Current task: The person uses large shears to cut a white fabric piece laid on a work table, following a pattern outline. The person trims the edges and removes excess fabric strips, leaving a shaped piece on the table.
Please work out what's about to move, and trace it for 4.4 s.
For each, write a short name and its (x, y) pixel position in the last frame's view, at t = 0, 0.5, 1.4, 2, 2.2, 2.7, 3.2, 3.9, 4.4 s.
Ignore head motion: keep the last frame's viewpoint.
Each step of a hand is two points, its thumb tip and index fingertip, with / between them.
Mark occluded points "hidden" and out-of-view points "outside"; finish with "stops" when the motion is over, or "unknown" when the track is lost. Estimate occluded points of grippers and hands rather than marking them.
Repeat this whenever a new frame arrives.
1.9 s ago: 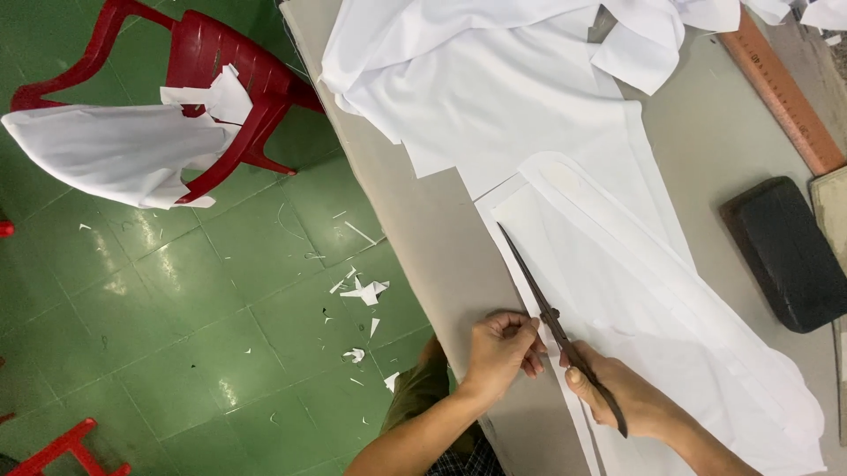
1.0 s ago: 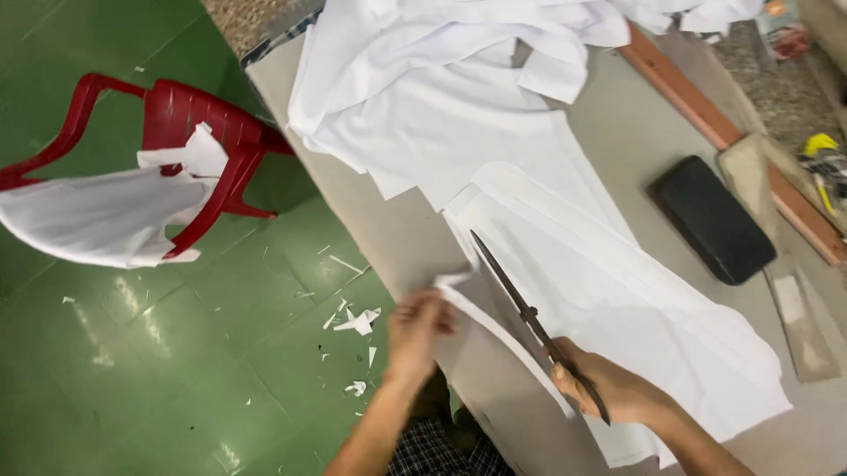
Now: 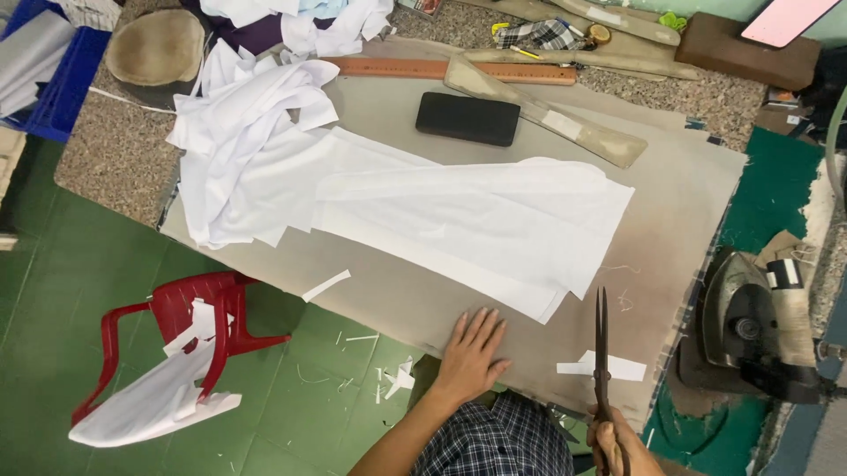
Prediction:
large dark metal shears: (602, 376) (511, 408) (619, 368) (649, 327) (651, 298) (621, 296) (579, 286) (566, 280) (543, 276)
left hand: (510, 358)/(503, 318) (413, 305)/(406, 269) (507, 334)/(482, 294) (574, 335)/(533, 303) (576, 335)/(535, 304) (577, 333)/(535, 303) (573, 333)/(534, 303) (511, 296)/(467, 272) (498, 290)/(457, 268)
right hand: (604, 413)/(583, 411) (497, 441)/(487, 436) (638, 407)/(620, 411) (682, 359)/(679, 355) (688, 325)/(681, 319) (665, 320)/(652, 320) (612, 313)/(602, 296) (597, 307)/(595, 303) (568, 303)/(581, 306)

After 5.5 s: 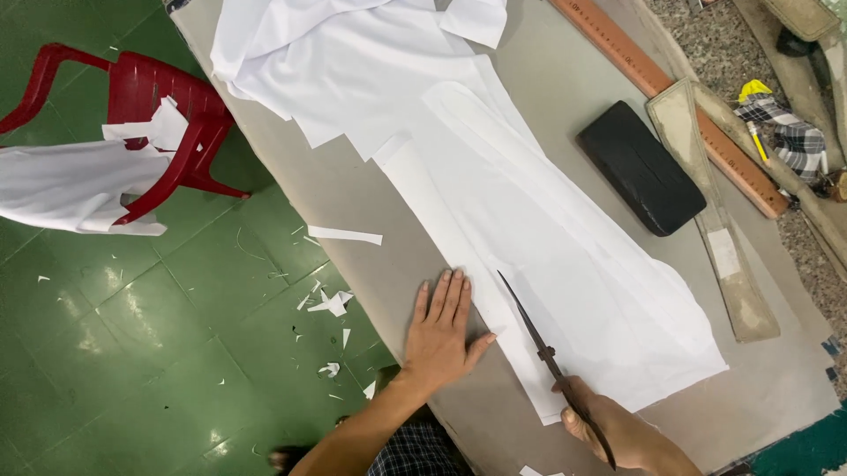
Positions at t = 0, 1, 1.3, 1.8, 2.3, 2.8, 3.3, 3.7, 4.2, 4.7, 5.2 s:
large dark metal shears: (547, 353) (522, 309) (520, 304) (501, 276) (494, 266) (482, 248) (464, 224) (458, 213) (495, 183) (495, 165) (600, 297)
left hand: (495, 335)/(467, 279) (477, 296)/(444, 243) (476, 295)/(444, 243) (444, 238)/(407, 186) (444, 236)/(407, 186) (442, 235)/(407, 185) (439, 232)/(405, 185) stops
right hand: (558, 412)/(552, 402) (531, 357)/(530, 354) (523, 350)/(533, 357) (510, 321)/(508, 328) (499, 308)/(506, 320) (484, 290)/(490, 302) (464, 261)/(475, 281) (457, 250)/(471, 271) (512, 220)/(523, 230) (510, 216)/(535, 198) (588, 351)/(580, 346)

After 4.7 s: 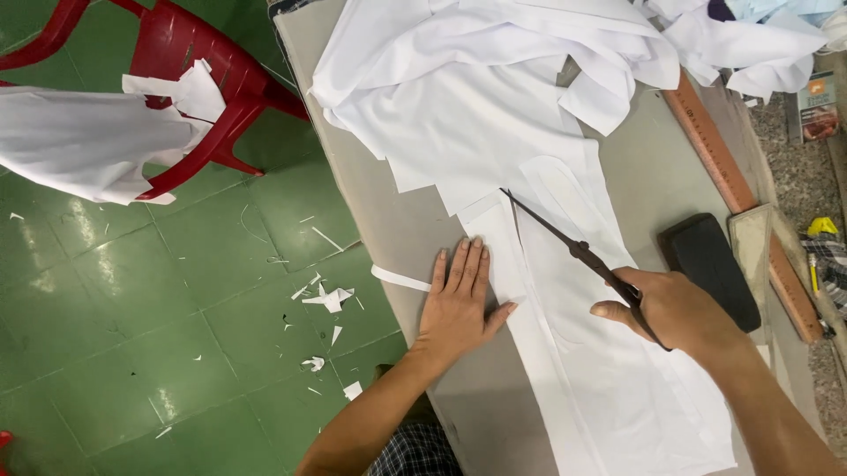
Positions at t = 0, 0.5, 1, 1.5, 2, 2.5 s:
large dark metal shears: (580, 250) (656, 398) outside outside outside (567, 472)
long white fabric band: (535, 344) (535, 344) (534, 353) (533, 353) hidden (486, 219)
left hand: (516, 304)/(486, 248) (515, 309)/(487, 254) (489, 268)/(493, 254) (484, 264)/(487, 235) unknown
right hand: (593, 310)/(612, 290) (641, 452)/(623, 436) outside outside outside outside

